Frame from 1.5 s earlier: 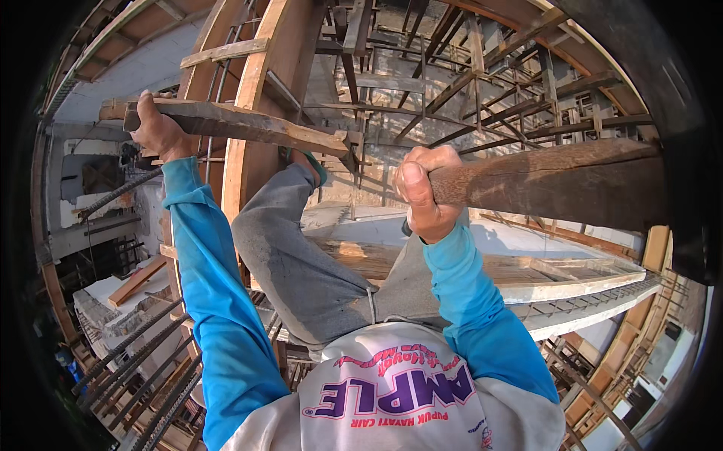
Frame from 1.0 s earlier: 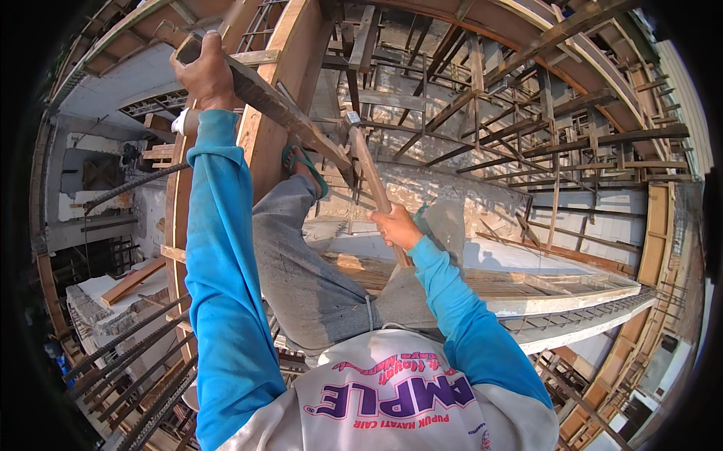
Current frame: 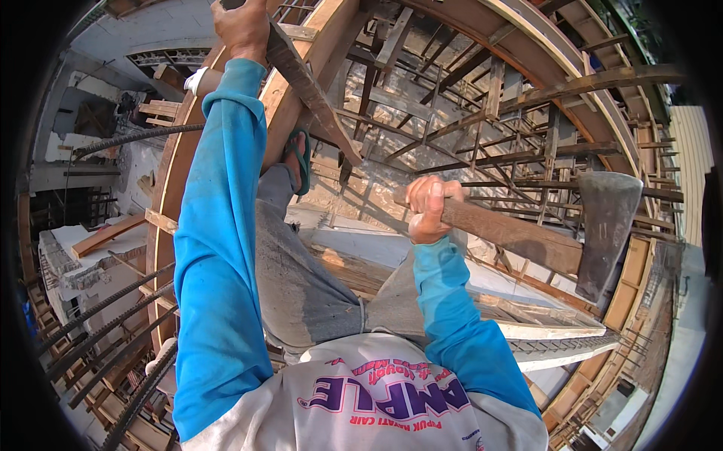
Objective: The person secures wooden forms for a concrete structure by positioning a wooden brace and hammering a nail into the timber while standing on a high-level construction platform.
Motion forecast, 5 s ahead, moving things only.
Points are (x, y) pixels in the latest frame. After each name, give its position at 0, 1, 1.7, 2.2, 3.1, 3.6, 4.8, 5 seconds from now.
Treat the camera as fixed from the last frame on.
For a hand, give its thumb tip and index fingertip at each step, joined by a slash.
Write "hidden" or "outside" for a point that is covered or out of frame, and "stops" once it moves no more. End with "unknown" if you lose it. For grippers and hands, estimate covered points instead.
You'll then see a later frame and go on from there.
tapered wooden brace: (300, 77) (304, 81) (309, 75) (298, 74) (287, 82) (293, 76) (294, 85) (292, 90)
wood-handled hatchet: (525, 237) (382, 190) (398, 146) (368, 192) (364, 190) (408, 134) (365, 195) (373, 196)
left hand: outside outside outside outside outside/(225, 6) outside/(233, 2) outside/(227, 6) outside
right hand: (425, 183)/(427, 192) (377, 222)/(382, 227) (388, 196)/(391, 203) (365, 227)/(370, 231) (364, 233)/(373, 238) (396, 185)/(398, 183) (373, 222)/(380, 218) (376, 223)/(381, 225)

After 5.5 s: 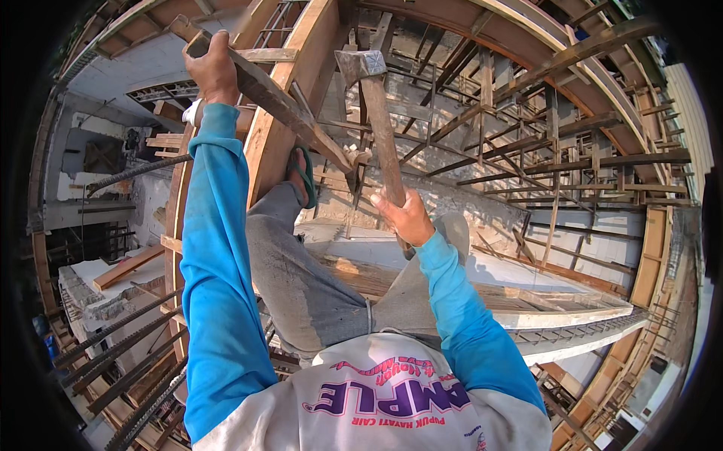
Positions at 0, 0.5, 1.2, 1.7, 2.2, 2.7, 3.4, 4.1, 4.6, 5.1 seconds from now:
tapered wooden brace: (278, 104) (272, 114) (273, 110) (270, 112) (263, 115) (268, 110) (274, 107) (275, 103) (255, 127) (249, 157)
wood-handled hatchet: (384, 141) (369, 200) (377, 189) (384, 144) (371, 193) (377, 181) (395, 168) (466, 162) (396, 182) (412, 193)
left hand: (224, 35)/(211, 36) (216, 46)/(203, 48) (211, 59)/(205, 58) (208, 59)/(197, 58) (205, 68)/(196, 67) (204, 58)/(193, 58) (210, 51)/(205, 53) (213, 51)/(202, 54) (217, 74)/(194, 78) (220, 113)/(197, 119)
right hand: (376, 198)/(385, 205) (369, 226)/(377, 233) (377, 220)/(384, 226) (379, 189)/(386, 190) (370, 227)/(377, 233) (374, 212)/(377, 217) (373, 198)/(377, 202) (384, 174)/(387, 174) (396, 214)/(401, 213) (404, 204)/(406, 205)

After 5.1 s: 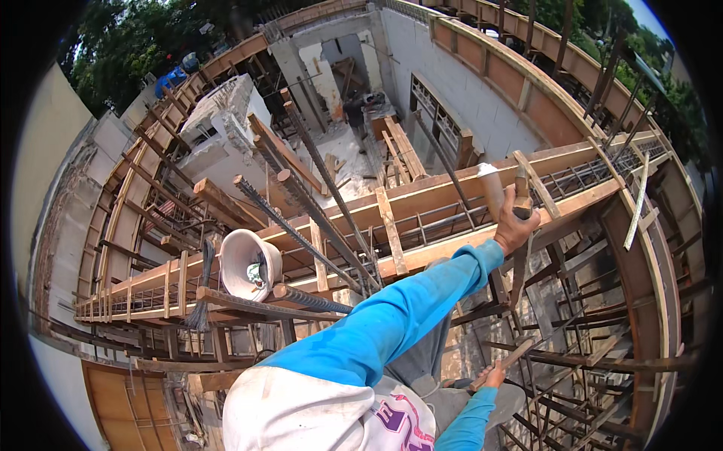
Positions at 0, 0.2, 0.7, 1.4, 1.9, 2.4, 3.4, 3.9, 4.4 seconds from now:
tapered wooden brace: (522, 244) (525, 248) (525, 250) (525, 247) (527, 256) (515, 348) (529, 290) (535, 299) (549, 282)
wood-handled hatchet: (511, 359) (503, 360) (503, 364) (494, 372) (494, 365) (498, 361) (573, 328) (508, 332) (536, 311)
left hand: (538, 210)/(526, 195) (547, 222)/(534, 200) (548, 226)/(534, 201) (546, 221)/(534, 197) (533, 242)/(526, 210) (491, 386)/(505, 364) (521, 289)/(520, 249) (528, 303)/(528, 259) (549, 275)/(553, 240)
right hand: (501, 359)/(499, 361) (494, 360)/(491, 363) (496, 363)/(490, 367) (493, 366)/(487, 372) (484, 365)/(480, 366) (484, 362)/(480, 365) (535, 327)/(537, 329) (488, 350)/(489, 356) (516, 329)/(517, 334)

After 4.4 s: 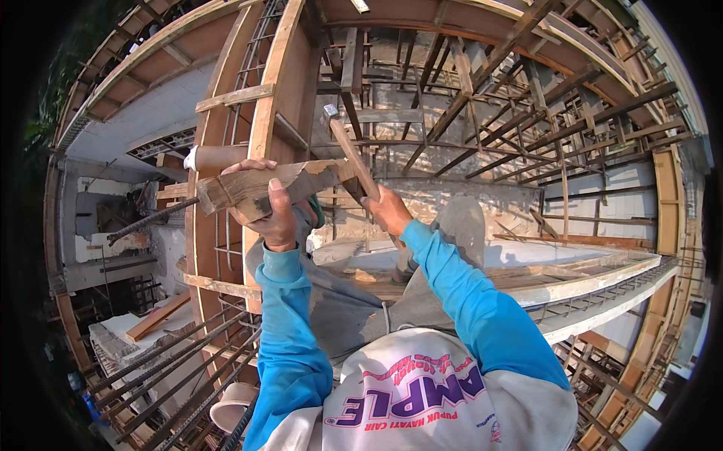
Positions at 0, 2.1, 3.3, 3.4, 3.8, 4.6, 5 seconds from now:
tapered wooden brace: (287, 184) (277, 196) (272, 188) (271, 185) (275, 189) (282, 210) (300, 189)
wood-handled hatchet: (357, 163) (377, 123) (378, 109) (400, 130) (369, 185) (377, 191) (375, 190)
left hand: (276, 183)/(236, 163) (255, 208)/(215, 189) (256, 189)/(213, 172) (254, 186)/(212, 169) (258, 194)/(219, 174) (255, 221)/(210, 204) (291, 204)/(249, 188)
right hand: (364, 198)/(374, 194) (372, 186)/(375, 189) (364, 170)/(371, 170) (364, 176)/(369, 179) (365, 212)/(372, 215) (377, 224)/(383, 229) (375, 224)/(381, 227)

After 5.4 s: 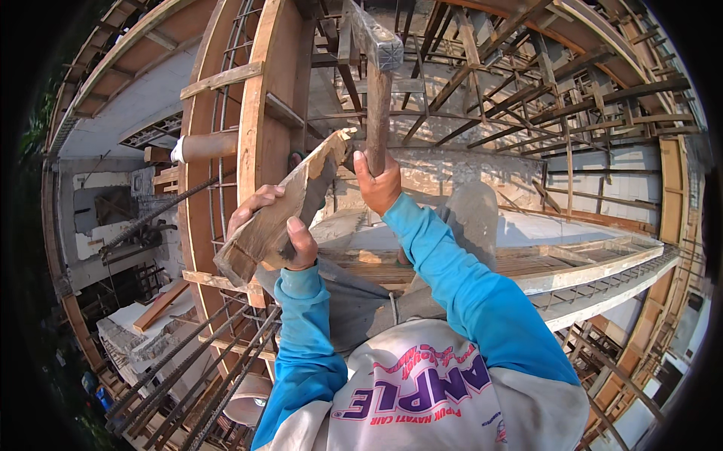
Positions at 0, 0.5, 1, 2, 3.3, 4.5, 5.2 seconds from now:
tapered wooden brace: (291, 203) (290, 207) (281, 208) (289, 215) (285, 215) stops
wood-handled hatchet: (378, 107) (378, 88) (366, 158) (384, 121) (357, 81) (349, 127) (350, 95)
left hand: (299, 218)/(244, 206) (294, 225)/(240, 215) (281, 225)/(231, 215) (296, 235)/(243, 227) (280, 247)/(235, 238) (283, 245)/(231, 239) (281, 237)/(228, 235)
right hand: (357, 159)/(361, 154) (364, 153)/(370, 159) (361, 185)/(367, 189) (358, 163)/(364, 152) (363, 124)/(357, 151) (360, 152)/(362, 178) (366, 142)/(361, 164)

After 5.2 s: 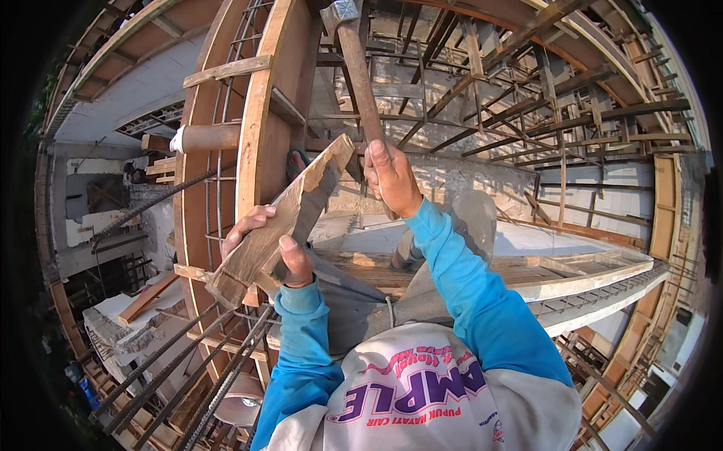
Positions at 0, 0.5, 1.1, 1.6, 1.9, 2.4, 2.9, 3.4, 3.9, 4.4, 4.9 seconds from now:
tapered wooden brace: (289, 214) (289, 214) (291, 211) (292, 206) (273, 171) (264, 132) (257, 130) (262, 124) (255, 125) (263, 124) (236, 148)
wood-handled hatchet: (364, 96) (364, 159) (368, 166) (367, 182) (388, 81) (376, 159) (370, 175) (376, 129) (441, 50) (383, 83) (371, 171)
left hand: (290, 235)/(232, 231) (288, 232)/(233, 223) (286, 227)/(233, 220) (282, 218)/(227, 206) (256, 170)/(213, 157) (238, 102)/(216, 94) (232, 100)/(197, 92) (232, 98)/(206, 92) (227, 97)/(193, 94) (230, 100)/(205, 98) (227, 124)/(193, 123)
right hand: (377, 144)/(369, 166) (373, 172)/(373, 196) (376, 175)/(374, 201) (371, 192)/(379, 206) (398, 121)/(392, 149) (385, 167)/(385, 194) (376, 182)/(378, 206) (375, 165)/(373, 184) (373, 112)/(380, 123) (381, 145)/(387, 152) (378, 206)/(384, 211)

